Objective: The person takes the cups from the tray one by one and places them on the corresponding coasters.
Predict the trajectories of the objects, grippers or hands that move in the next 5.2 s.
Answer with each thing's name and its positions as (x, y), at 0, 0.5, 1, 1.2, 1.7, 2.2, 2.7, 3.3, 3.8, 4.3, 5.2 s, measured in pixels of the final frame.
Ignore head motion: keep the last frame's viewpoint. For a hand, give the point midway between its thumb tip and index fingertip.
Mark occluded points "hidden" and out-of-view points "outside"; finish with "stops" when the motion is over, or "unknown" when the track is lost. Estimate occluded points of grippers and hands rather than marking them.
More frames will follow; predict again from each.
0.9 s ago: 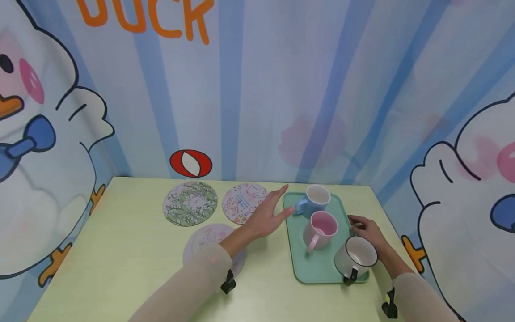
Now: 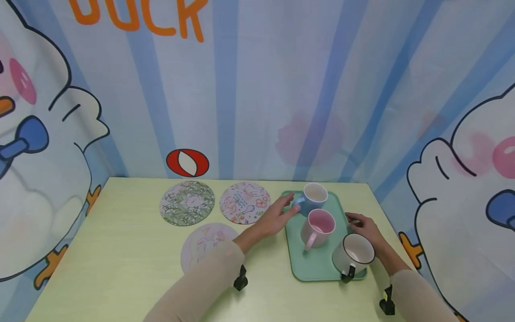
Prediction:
blue mug: (314, 198) (314, 198) (308, 201) (306, 202) (306, 202) (305, 202) (306, 202) (305, 201) (298, 198) (293, 199) (285, 199)
left hand: (293, 195) (295, 197) (294, 208) (292, 208) (295, 210) (296, 209) (296, 209) (294, 207) (289, 203) (282, 203) (274, 205)

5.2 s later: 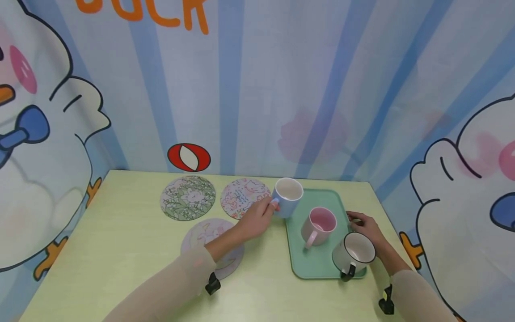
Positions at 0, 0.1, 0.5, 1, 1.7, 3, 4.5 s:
blue mug: (286, 197) (286, 197) (283, 196) (271, 195) (255, 190) (226, 176) (195, 174)
left hand: (275, 203) (274, 202) (270, 202) (259, 201) (245, 196) (220, 185) (193, 183)

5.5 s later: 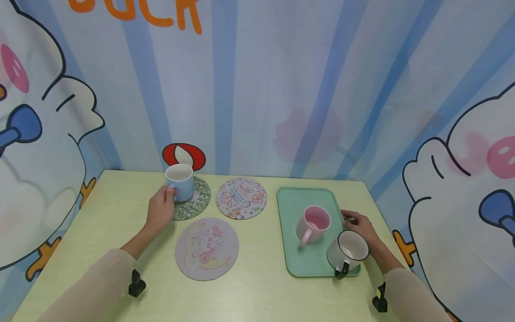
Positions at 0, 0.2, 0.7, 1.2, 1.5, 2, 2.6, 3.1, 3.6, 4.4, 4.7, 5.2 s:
left hand: (180, 188) (179, 189) (179, 190) (180, 194) (180, 194) (180, 194) (181, 194) (177, 194) (174, 190) (180, 179) (183, 179) (191, 180)

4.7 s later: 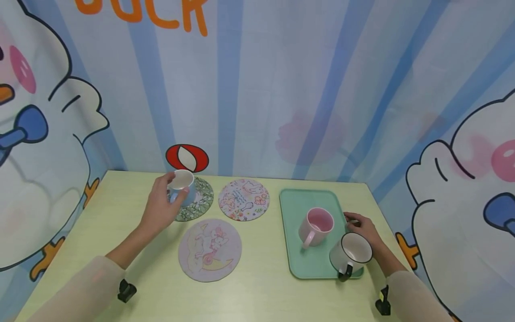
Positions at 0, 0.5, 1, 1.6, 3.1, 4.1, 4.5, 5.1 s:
left hand: (187, 180) (195, 181) (203, 184) (211, 189) (243, 195) (263, 210) (269, 214) (284, 223)

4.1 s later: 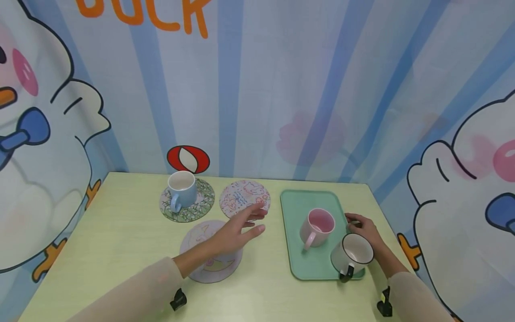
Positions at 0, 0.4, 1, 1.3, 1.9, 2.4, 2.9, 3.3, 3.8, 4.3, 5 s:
left hand: (264, 210) (270, 215) (285, 224) (290, 230) (298, 234) (303, 238) (306, 236) (309, 237) stops

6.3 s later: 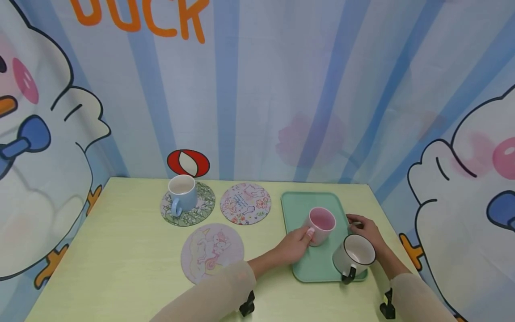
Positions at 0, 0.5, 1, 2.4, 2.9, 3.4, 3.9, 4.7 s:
pink mug: (319, 225) (320, 226) (316, 225) (304, 220) (298, 218) (287, 213) (279, 209) (265, 201)
left hand: (308, 230) (308, 229) (306, 230) (294, 224) (290, 220) (279, 216) (272, 212) (262, 204)

